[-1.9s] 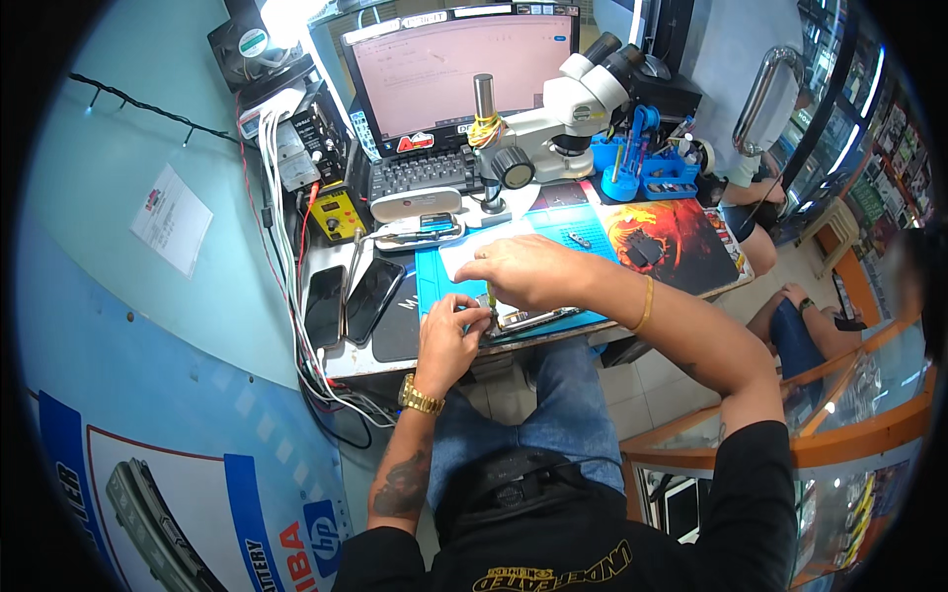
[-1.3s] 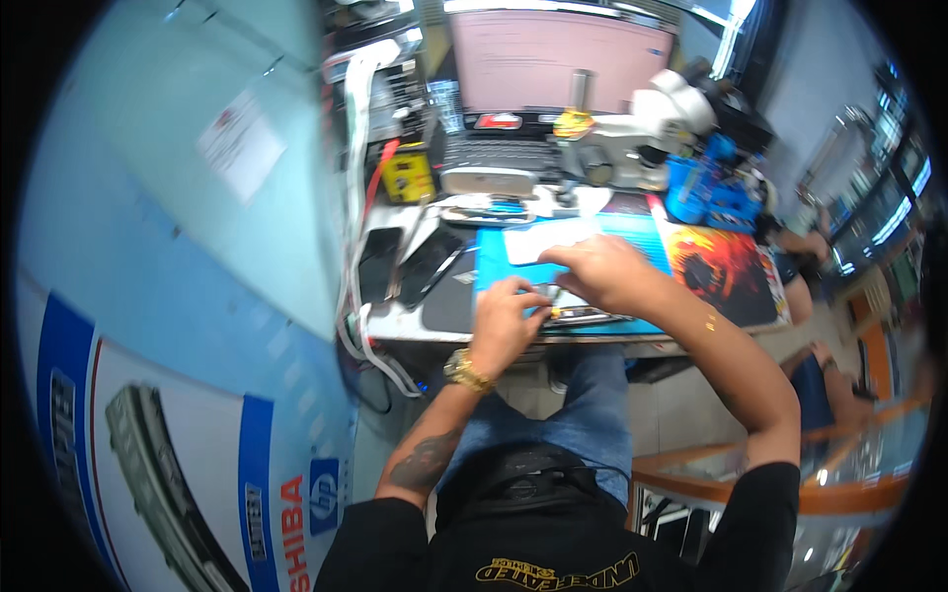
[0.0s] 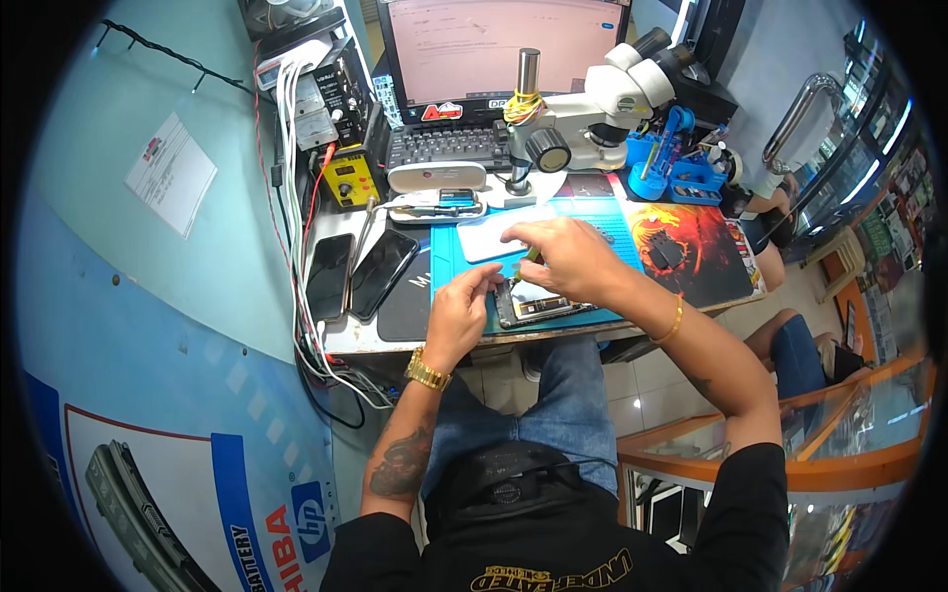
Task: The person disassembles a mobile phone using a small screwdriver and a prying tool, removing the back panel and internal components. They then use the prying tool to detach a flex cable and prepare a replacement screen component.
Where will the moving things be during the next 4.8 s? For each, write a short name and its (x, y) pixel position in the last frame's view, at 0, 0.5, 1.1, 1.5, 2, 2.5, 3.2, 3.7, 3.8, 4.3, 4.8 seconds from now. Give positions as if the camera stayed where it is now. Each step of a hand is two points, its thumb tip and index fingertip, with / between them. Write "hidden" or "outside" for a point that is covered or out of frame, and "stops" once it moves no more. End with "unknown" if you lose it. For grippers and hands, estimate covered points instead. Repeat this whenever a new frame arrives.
small yellow screwdriver: (530, 259) (529, 259) hidden hidden hidden hidden (550, 284) (670, 246) (663, 245) (643, 255) (643, 255)
small black phone speaker cover: hidden hidden hidden hidden hidden hidden hidden (498, 301) (495, 301) (494, 296) (467, 273)
left hand: (483, 283)/(497, 266) (478, 297)/(500, 268) (504, 280)/(509, 278) (506, 278)/(505, 274) (513, 278)/(499, 263) (504, 298)/(499, 289) (493, 281)/(490, 281) (512, 317)/(491, 269) (511, 324)/(492, 270) (514, 321)/(491, 256) (484, 284)/(467, 253)
right hand: (523, 263)/(509, 238) (522, 260)/(511, 237) (495, 276)/(479, 252) (492, 269)/(469, 233) (494, 266)/(486, 247) (508, 269)/(487, 239) (561, 294)/(555, 280) (648, 245)/(649, 238) (648, 243)/(648, 236) (626, 290)/(633, 282) (644, 291)/(653, 270)

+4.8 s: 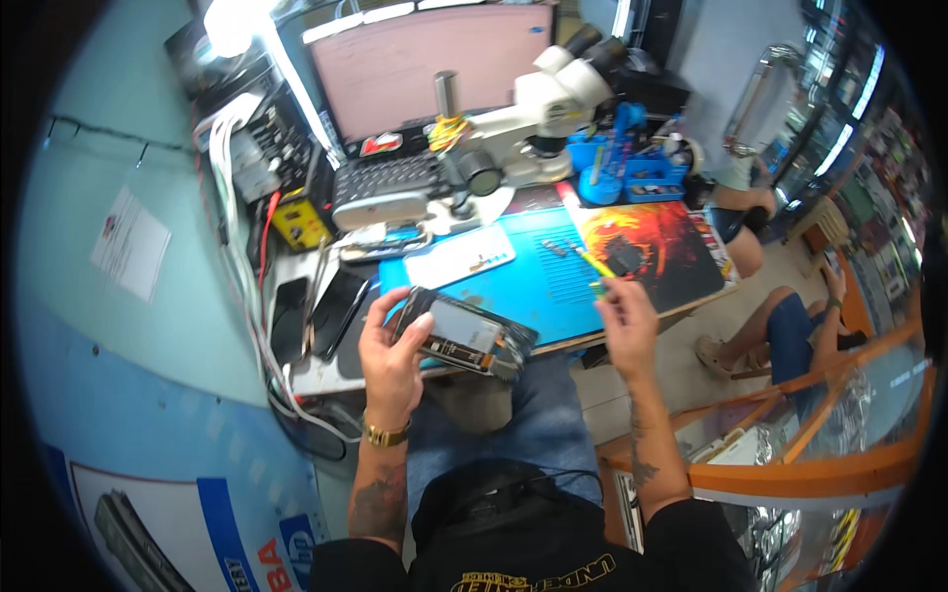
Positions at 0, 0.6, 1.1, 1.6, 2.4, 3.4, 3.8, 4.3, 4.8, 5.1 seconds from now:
opened smartphone: (462, 334) (481, 475) (475, 435) (471, 443) (478, 453) (480, 443) (486, 460) stops
green-handled metal prying tool: (601, 289) (550, 383) (567, 392) (560, 405) (561, 399) (556, 399) (552, 394) (550, 398) (548, 397) (550, 390)
small black phone speaker cover: (412, 311) (475, 424) (472, 435) (469, 444) (476, 452) (479, 442) (488, 438) (493, 448) (490, 454) (487, 455)
left hand: (429, 320)/(411, 290) (467, 425)/(495, 420) (499, 446)/(498, 412) (498, 449)/(496, 422) (502, 460)/(504, 433) (502, 451)/(503, 424) (506, 452)/(504, 428) (512, 462)/(505, 442) stops
right hand: (602, 304)/(610, 282) (552, 396)/(548, 384) (538, 417)/(548, 399) (528, 432)/(537, 415) (540, 429)/(544, 418) (528, 433)/(531, 419) (529, 419)/(529, 410) (531, 424)/(529, 423) (530, 433)/(530, 431) (535, 429)/(530, 423)

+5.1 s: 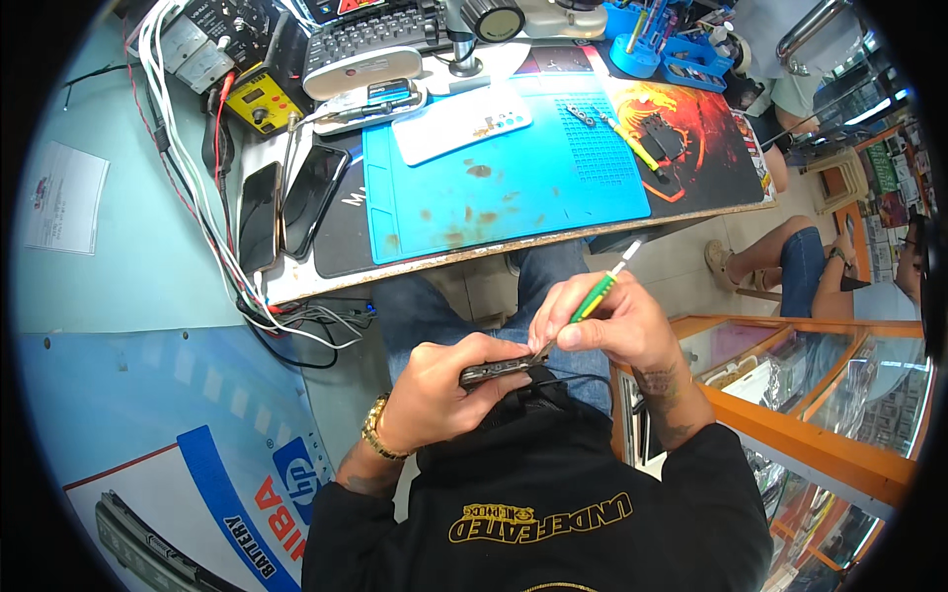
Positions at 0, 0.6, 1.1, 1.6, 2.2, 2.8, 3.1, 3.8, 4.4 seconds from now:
opened smartphone: (499, 371) (504, 396) (504, 441) (496, 436) (488, 445) (489, 445) (492, 445) (462, 432) (466, 424)
green-handled metal prying tool: (591, 300) (603, 345) (544, 342) (529, 339) (574, 396) (579, 381) (568, 366) (542, 369) (544, 357)
small black phone speaker cover: (498, 370) (503, 387) (505, 414) (492, 407) (484, 424) (491, 426) (494, 425) (450, 372) (454, 365)
left hand: (524, 382)/(520, 354) (529, 404)/(516, 372) (523, 431)/(502, 400) (511, 421)/(488, 394) (498, 441)/(461, 420) (504, 440)/(471, 423) (506, 440)/(477, 423) (441, 384)/(437, 356) (447, 378)/(442, 350)
right hand: (560, 344)/(554, 335) (554, 373)/(552, 367) (523, 369)/(518, 374) (514, 356)/(509, 364) (532, 410)/(529, 404) (546, 400)/(539, 402) (545, 392)/(540, 395) (501, 383)/(498, 368) (497, 362)/(502, 356)

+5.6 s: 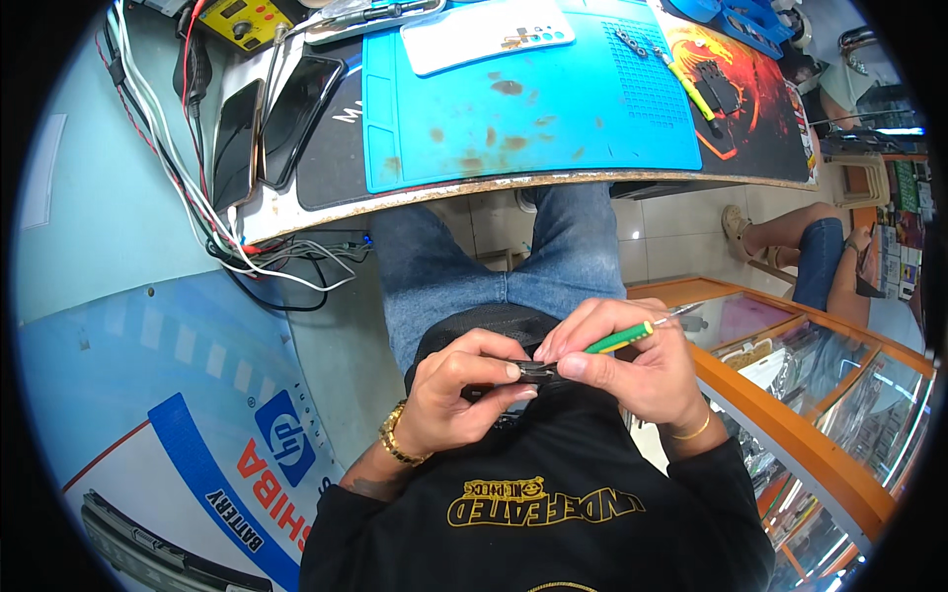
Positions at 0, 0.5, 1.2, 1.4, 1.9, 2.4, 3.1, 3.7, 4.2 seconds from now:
opened smartphone: (518, 377) (514, 383) (503, 384) (489, 373) (478, 365) (505, 337) (471, 251) (431, 263) (429, 247)
green-handled metal prying tool: (618, 339) (589, 304) (587, 276) (610, 310) (529, 324) (594, 275) (747, 108) (717, 40) (741, 12)
small black phone speaker cover: (523, 371) (514, 378) (515, 357) (495, 332) (482, 314) (541, 281) (748, 112) (743, 104) (743, 104)
left hand: (530, 393)/(509, 369) (535, 393)/(527, 361) (522, 378)/(516, 354) (510, 353)/(498, 319) (475, 349)/(454, 277) (514, 333)/(513, 244) (456, 215)/(497, 187) (432, 240)/(438, 201) (438, 209)/(445, 182)
right hand: (563, 361)/(566, 359) (552, 341)/(558, 343) (558, 301)/(546, 304) (564, 311)/(544, 301) (503, 329)/(514, 302) (545, 299)/(554, 289) (731, 96)/(738, 100) (702, 38)/(705, 32) (732, 14)/(736, 10)

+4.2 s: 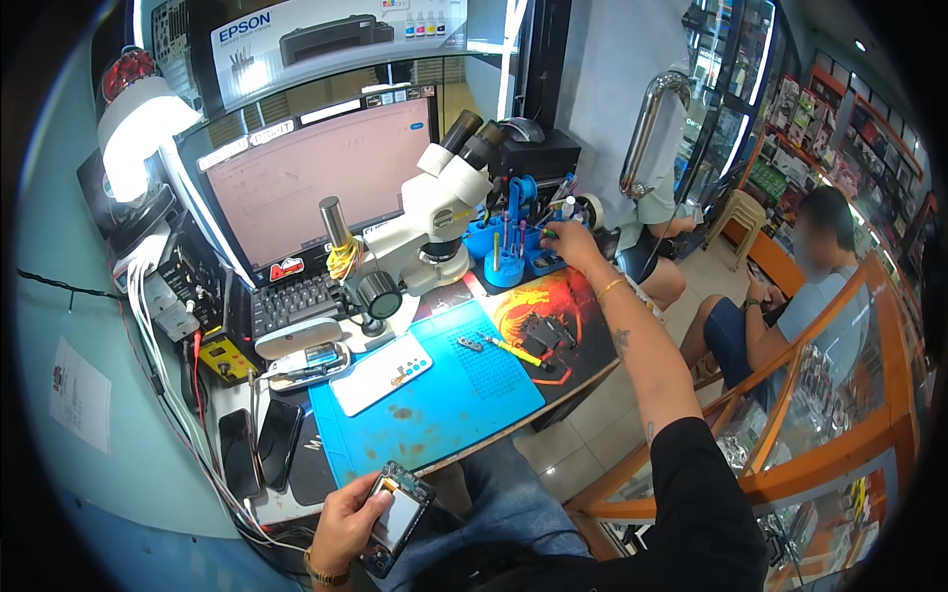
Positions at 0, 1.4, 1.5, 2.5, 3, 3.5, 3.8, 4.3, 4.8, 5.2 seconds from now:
opened smartphone: (390, 518) (382, 487) (380, 488) (414, 505) (425, 510) (434, 511) (431, 512) (421, 510) (356, 484) (358, 487)
green-handled metal prying tool: (551, 234) (564, 239) (568, 238) (441, 465) (432, 458) (447, 464) (459, 461) (462, 480) (454, 511) (449, 497)
left hand: (387, 495)/(387, 477) (409, 516)/(368, 453) (407, 519)/(360, 447) (411, 498)/(417, 472) (436, 506)/(427, 475) (442, 508)/(440, 482) (436, 506)/(437, 477) (375, 489)/(423, 467) (296, 521)/(324, 443) (300, 521)/(325, 447)
right hand: (545, 242)/(547, 235) (548, 241)/(551, 239) (555, 235)/(557, 235) (414, 470)/(408, 461) (418, 473)/(420, 467) (433, 482)/(430, 474) (429, 474)/(425, 458) (433, 485)/(422, 469) (420, 515)/(416, 507) (418, 501)/(415, 494)

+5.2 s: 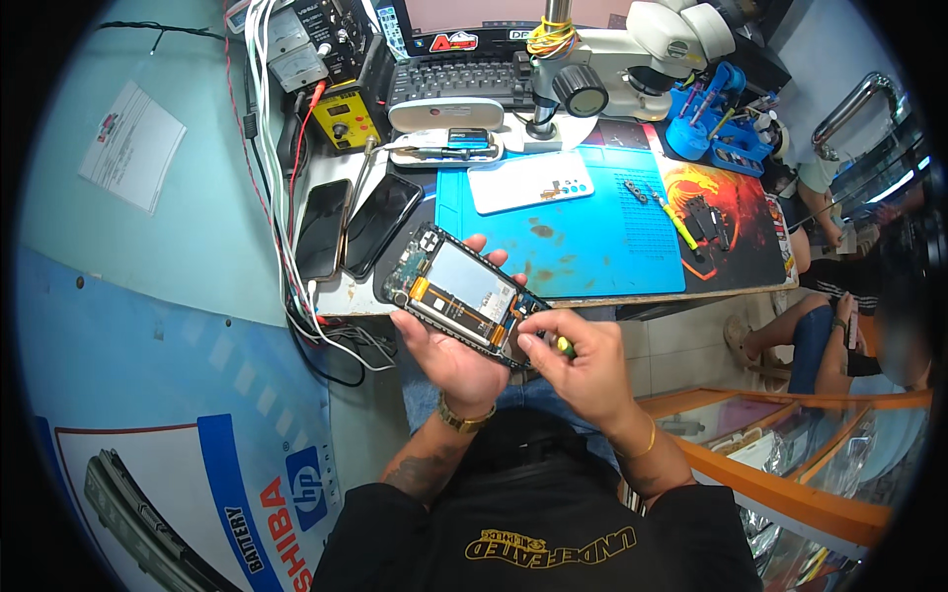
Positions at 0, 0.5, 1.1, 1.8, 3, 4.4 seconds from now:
opened smartphone: (467, 297) (484, 307) (488, 307) (491, 241) (541, 200) (551, 197)
green-handled metal prying tool: (563, 346) (538, 383) (535, 381) (668, 325) (641, 201) (651, 161)
left hand: (377, 321)/(443, 238) (420, 274)/(483, 248) (429, 270)/(492, 253) (514, 247)/(447, 187) (562, 221)/(505, 147) (586, 206)/(503, 144)
right hand: (526, 337)/(526, 328) (528, 363)/(515, 341) (523, 359)/(515, 333) (623, 292)/(581, 281) (605, 196)/(597, 182) (610, 170)/(607, 173)

